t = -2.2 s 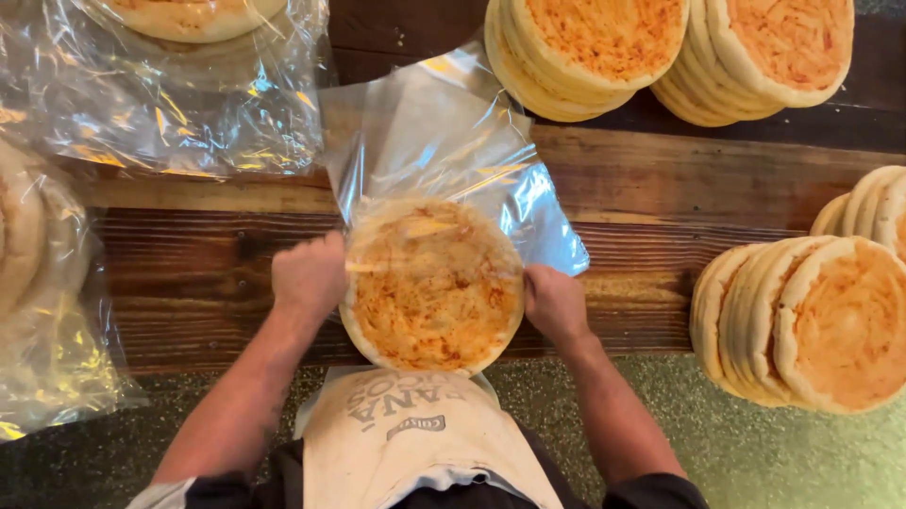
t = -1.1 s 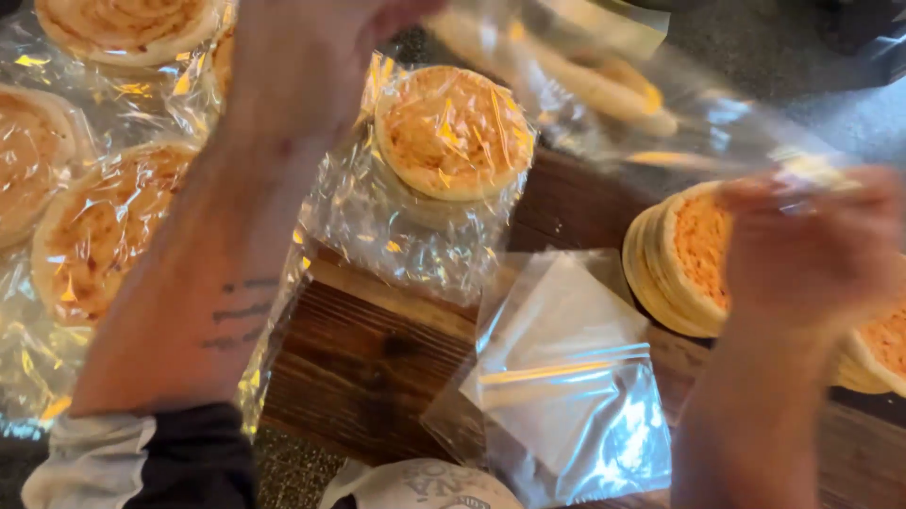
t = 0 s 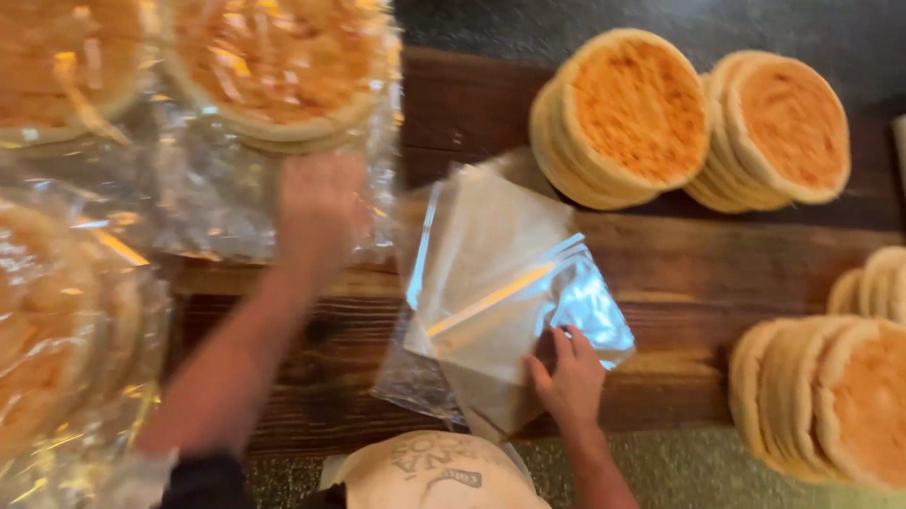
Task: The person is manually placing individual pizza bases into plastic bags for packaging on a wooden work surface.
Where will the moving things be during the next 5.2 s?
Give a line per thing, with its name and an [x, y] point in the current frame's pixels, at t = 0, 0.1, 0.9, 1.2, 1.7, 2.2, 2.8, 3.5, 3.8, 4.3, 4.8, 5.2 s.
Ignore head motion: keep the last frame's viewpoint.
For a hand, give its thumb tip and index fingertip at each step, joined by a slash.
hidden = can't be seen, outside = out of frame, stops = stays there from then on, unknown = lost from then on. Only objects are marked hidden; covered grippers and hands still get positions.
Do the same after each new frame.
sauced pizza base: [637, 109] [637, 109] [637, 109] [637, 109] [637, 109] [637, 109] [637, 109] [637, 109] [637, 109] [643, 110] [808, 296] [547, 364]
clear plastic bag: [510, 297] [510, 297] [507, 286] [510, 290] [502, 282] [508, 282] [512, 285] [494, 283] [504, 286] [510, 278] [497, 295] [510, 260]
left hand: [367, 208]/[365, 177] [464, 302]/[460, 290] [550, 363]/[545, 351] [552, 355]/[542, 359] [550, 350]/[545, 345] [546, 369]/[541, 354] [510, 272]/[514, 278] [431, 316]/[436, 309] [479, 311]/[483, 310] [510, 316]/[513, 312] [533, 298]/[524, 299] [524, 288]/[522, 287]
right hand: [527, 356]/[555, 328] [523, 344]/[554, 318] [603, 411]/[600, 407] [604, 408]/[602, 413] [559, 347]/[549, 355] [556, 372]/[551, 372] [564, 372]/[566, 387] [573, 327]/[577, 331] [577, 342]/[587, 328] [678, 152]/[693, 160] [871, 367]/outside [607, 406]/[624, 391]

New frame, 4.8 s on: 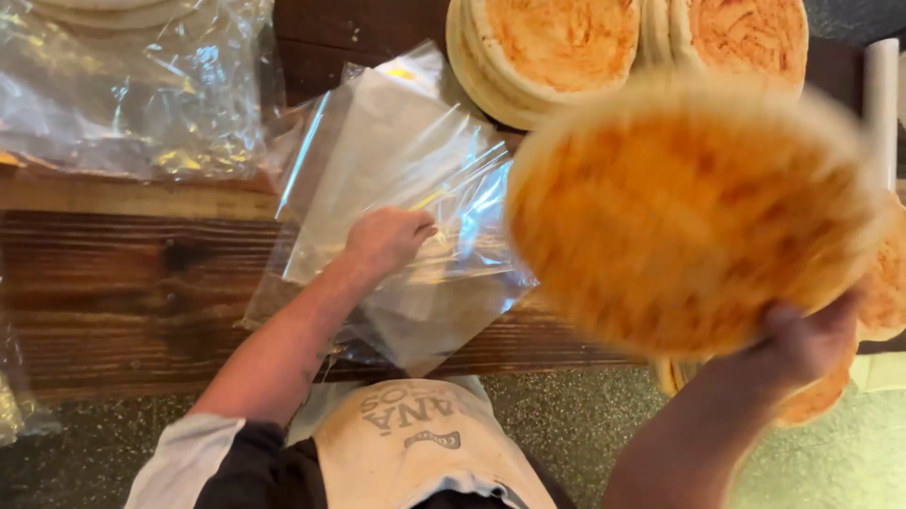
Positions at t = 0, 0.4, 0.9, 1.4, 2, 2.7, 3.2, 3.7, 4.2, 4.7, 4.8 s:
sauced pizza base: [694, 215] [454, 301] [441, 302] [458, 285] [89, 284] [125, 256] stops
clear plastic bag: [403, 226] [422, 187] [408, 175] [438, 259] [139, 339] [134, 304] stops
clear plastic bag: hidden hidden hidden hidden [367, 288] [386, 221] [466, 207] [444, 199] [457, 215] [409, 230] [407, 228]
left hand: [434, 228]/[429, 230] [428, 217]/[430, 217] [350, 265]/[342, 253] [347, 317]/[355, 349] outside [438, 304]/[430, 289] [463, 276]/[455, 274] [480, 289]/[470, 275] [420, 170]/[423, 166] [340, 240]/[349, 229] [320, 247]/[324, 238]
right hand: [764, 301]/[826, 258] [516, 345]/[538, 330] [526, 264]/[538, 267] [567, 328]/[578, 331] [326, 445]/[329, 446] [432, 236]/[436, 198] [520, 306]/[514, 308] [472, 267]/[477, 283] [484, 308]/[490, 319] [507, 260]/[512, 262] [503, 264]/[512, 270]

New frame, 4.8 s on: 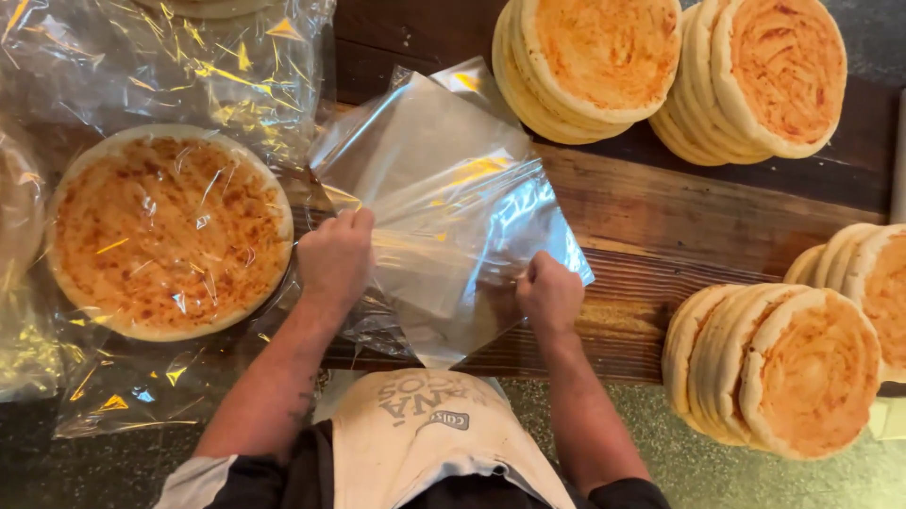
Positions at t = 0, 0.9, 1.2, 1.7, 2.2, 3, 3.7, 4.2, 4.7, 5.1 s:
sauced pizza base: [600, 48] [609, 28] [794, 90] [480, 318] [462, 310] [462, 310] [524, 282] [680, 287] [343, 287] [198, 254]
clear plastic bag: [453, 226] [480, 207] [478, 223] [461, 203] [461, 178] [462, 203] [513, 265] [686, 344] [370, 344] [208, 300]
left hand: [356, 240]/[363, 232] [462, 256]/[460, 256] [468, 236]/[470, 232] [476, 227]/[475, 232] [410, 231]/[411, 225] [371, 283]/[371, 275] [432, 332]/[416, 279] [495, 226]/[475, 236] unknown
right hand: [528, 273]/[536, 279] [644, 81]/[668, 88] [804, 151]/[870, 126] [554, 344]/[569, 322] [555, 269]/[560, 269] [544, 311]/[545, 313] [563, 371]/[562, 377] outside/[889, 429] [779, 366]/[746, 358] [315, 312]/[324, 281]

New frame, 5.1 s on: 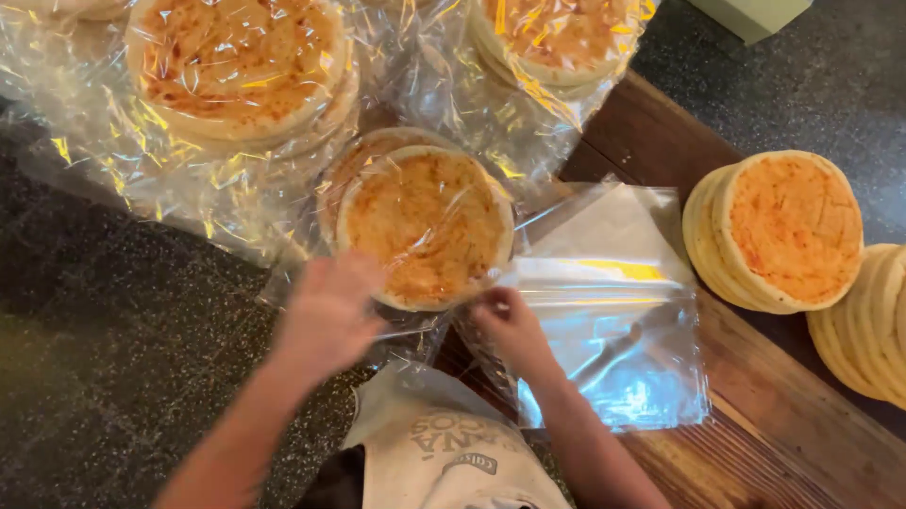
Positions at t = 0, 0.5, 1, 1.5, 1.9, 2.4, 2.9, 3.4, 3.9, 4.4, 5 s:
sauced pizza base: [425, 226] [400, 201] stops
clear plastic bag: [403, 262] [372, 234] stops
sauced pizza base: [793, 229] [793, 229] [793, 229] [793, 229] [793, 229] [793, 229] [793, 229] [793, 229] [774, 222] [837, 201] [602, 464]
clear plastic bag: [602, 318] [602, 318] [602, 299] [615, 311] [603, 300] [625, 319] [597, 306] [600, 306] [606, 299] [597, 305] [598, 286]
left hand: [350, 310]/[361, 269] [424, 294]/[430, 254] [597, 377]/[588, 371] [625, 396]/[621, 377] [616, 374]/[611, 362] [650, 294]/[650, 296] [528, 263]/[541, 262] [544, 313]/[548, 312] [595, 328]/[590, 326] [604, 327]/[589, 336] [625, 331]/[615, 329]
right hand: [473, 314]/[484, 295] [560, 357]/[582, 332] [663, 418]/[683, 404] [615, 384]/[607, 384] [618, 351]/[611, 362] [640, 397]/[672, 395] [632, 401]/[637, 414] [797, 349]/[784, 342] [784, 290]/[800, 307] [877, 249]/outside [681, 505]/[693, 479]

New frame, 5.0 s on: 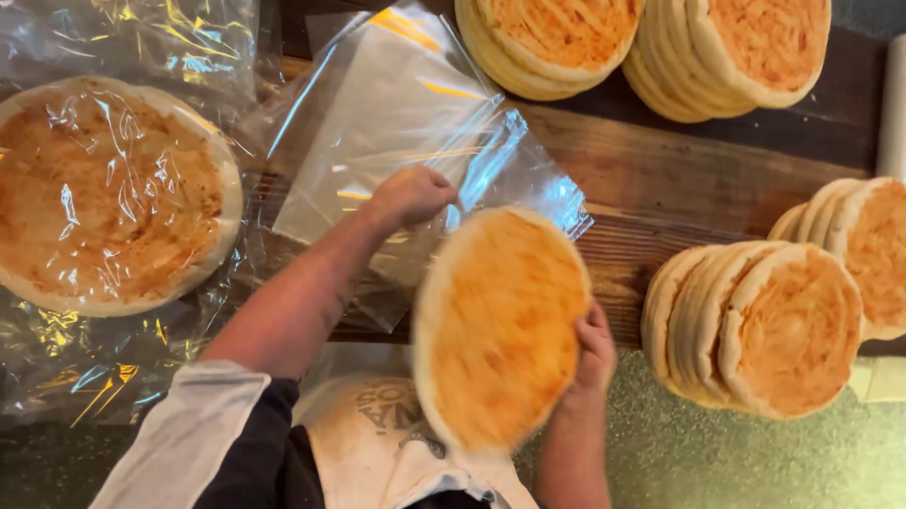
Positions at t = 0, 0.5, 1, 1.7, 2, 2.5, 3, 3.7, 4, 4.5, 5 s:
sauced pizza base: [503, 329] [454, 282] [454, 282] [478, 226] [345, 221] [142, 213] [90, 203] stops
clear plastic bag: [418, 163] [410, 148] [409, 146] [459, 221] [218, 190] [171, 263] [106, 256] stops
clear plastic bag: hidden hidden hidden hidden hidden [438, 206] [438, 206] [438, 192] [442, 186] [442, 195] [444, 193]
left hand: [460, 196]/[457, 198] [434, 224]/[433, 222] [364, 244]/[358, 242] [346, 249]/[361, 256] unknown
right hand: [578, 325]/[581, 295] [518, 222]/[557, 198] [517, 207]/[523, 205] [605, 281]/[610, 277] [616, 377]/[581, 360] [263, 223]/[265, 212] [422, 239]/[456, 193] [550, 281]/[548, 272] [521, 261]/[509, 267] [516, 262]/[520, 266] [497, 243]/[498, 257]

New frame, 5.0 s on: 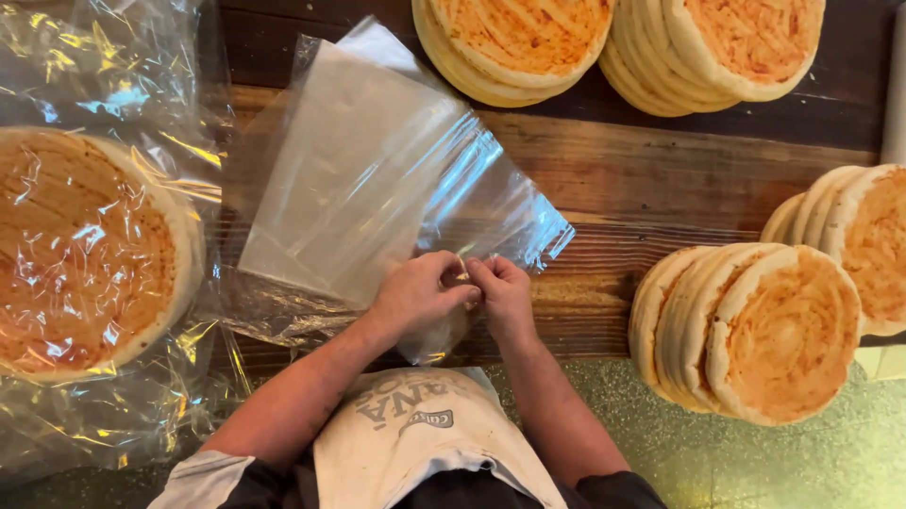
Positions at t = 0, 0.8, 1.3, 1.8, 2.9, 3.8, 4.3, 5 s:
sauced pizza base: [521, 25] [521, 25] [521, 25] [521, 25] outside [406, 306] [420, 297] [409, 275]
clear plastic bag: [411, 219] [403, 243] [375, 232] [340, 239] [419, 191] [385, 183] [398, 168] [421, 261]
left hand: [472, 289]/[460, 273] [461, 235]/[472, 224] [346, 250]/[349, 257] [87, 167]/[85, 162] [387, 239]/[384, 236] [385, 241]/[384, 237] [310, 255]/[299, 247] [331, 384]/[338, 375]
right hand: [473, 261]/[474, 276] [485, 235]/[489, 215] [383, 284]/[407, 247] [540, 206]/[543, 216] [608, 1]/outside [486, 277]/[531, 242] [465, 215]/[476, 202] [520, 370]/[520, 373]

